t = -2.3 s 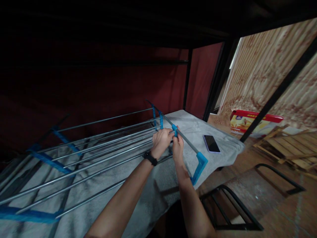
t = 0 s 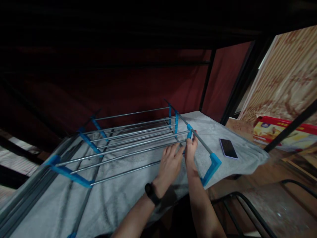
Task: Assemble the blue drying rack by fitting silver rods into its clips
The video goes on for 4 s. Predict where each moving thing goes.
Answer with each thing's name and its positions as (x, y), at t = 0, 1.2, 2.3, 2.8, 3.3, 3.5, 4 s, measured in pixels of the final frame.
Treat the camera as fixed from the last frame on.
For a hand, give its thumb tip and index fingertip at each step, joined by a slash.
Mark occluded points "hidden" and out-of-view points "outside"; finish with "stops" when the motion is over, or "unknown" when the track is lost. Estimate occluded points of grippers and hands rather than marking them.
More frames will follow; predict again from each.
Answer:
blue and silver drying rack: (139, 142) (137, 149) stops
silver metal rod: hidden (19, 208) (29, 200) outside outside outside outside
left hand: (179, 156)/(184, 148) outside outside outside unknown
right hand: (188, 139)/(194, 131) (147, 197)/(144, 190) (145, 198)/(142, 190) (145, 198)/(142, 190) (136, 216)/(132, 207) (122, 230)/(123, 214) (159, 198)/(159, 197)

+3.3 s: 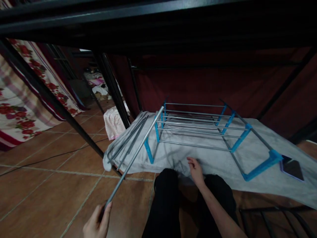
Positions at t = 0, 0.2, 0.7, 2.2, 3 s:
silver metal rod: (156, 151) (168, 159) (183, 166) (188, 145) (189, 141)
right hand: (190, 164)/(187, 159) (188, 163)/(186, 157) (211, 159)/(210, 159) (211, 143)/(211, 143) (211, 140)/(211, 141)

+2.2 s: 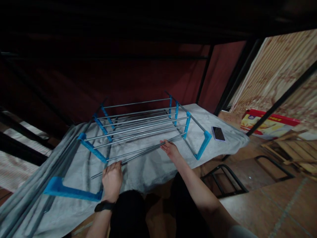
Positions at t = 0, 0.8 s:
left hand: (119, 167)/(121, 162) (122, 158)/(124, 153)

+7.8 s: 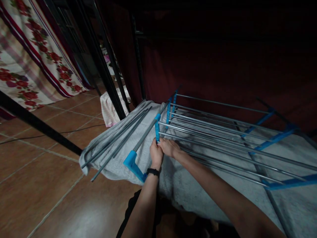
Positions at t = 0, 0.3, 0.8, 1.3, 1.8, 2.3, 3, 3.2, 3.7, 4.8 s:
blue and silver drying rack: (213, 140) (212, 139) (212, 140) (211, 139) (214, 137) (211, 134) (213, 139) (214, 139) (214, 139) (237, 147)
silver metal rod: (206, 160) (205, 159) (205, 160) (205, 159) (204, 157) (205, 155) (207, 155) (208, 155) (207, 155) (214, 161)
left hand: (161, 143)/(162, 139) (159, 143)/(161, 139) (159, 143)/(160, 137) (159, 143)/(158, 137) (160, 140)/(156, 130) (162, 136)/(161, 129) (160, 134)/(159, 129) (160, 134)/(159, 129) (159, 135)/(159, 130) (179, 210)/(185, 199)
right hand: (158, 143)/(159, 142) (160, 143)/(159, 144) (160, 143)/(159, 145) (159, 144)/(158, 146) (164, 147)/(165, 137) (169, 145)/(169, 139) (175, 135)/(174, 136) (175, 134)/(174, 135) (175, 135)/(173, 136) outside

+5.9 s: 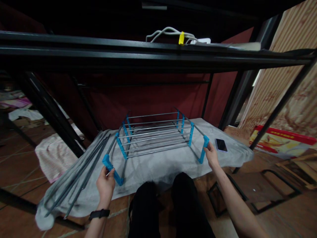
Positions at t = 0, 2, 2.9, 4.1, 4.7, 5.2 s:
silver metal rod: (89, 172) (91, 166) (146, 175) (153, 177) (157, 171) (156, 171)
left hand: (113, 169)/(111, 166) (80, 200)/(82, 194) (102, 228)/(102, 227) (160, 174)/(164, 168) (163, 170)/(166, 168) (163, 169)/(167, 166)

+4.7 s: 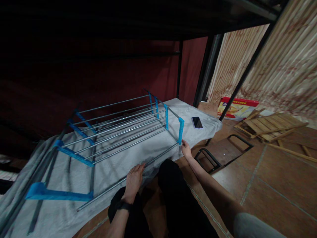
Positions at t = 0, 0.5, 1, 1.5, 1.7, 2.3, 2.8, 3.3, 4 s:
blue and silver drying rack: (124, 132) (124, 132) (124, 132) (131, 130) (131, 132) stops
silver metal rod: (135, 173) (134, 172) (135, 170) (142, 165) (143, 166) (145, 165) (145, 165) (145, 166) (144, 167)
left hand: (142, 170)/(146, 165) (142, 168)/(146, 163) (141, 168)/(146, 162) (142, 169)/(147, 163) (143, 169)/(148, 163) (144, 170)/(148, 163) (144, 171)/(148, 163) (143, 172)/(147, 164) (89, 211)/(81, 204)
right hand: (182, 147)/(181, 141) (181, 145)/(178, 144) (181, 145)/(178, 144) (180, 145)/(180, 145) (181, 146)/(181, 145) (181, 147)/(181, 146) (181, 147)/(181, 145) (180, 148)/(181, 146) (120, 183)/(112, 184)

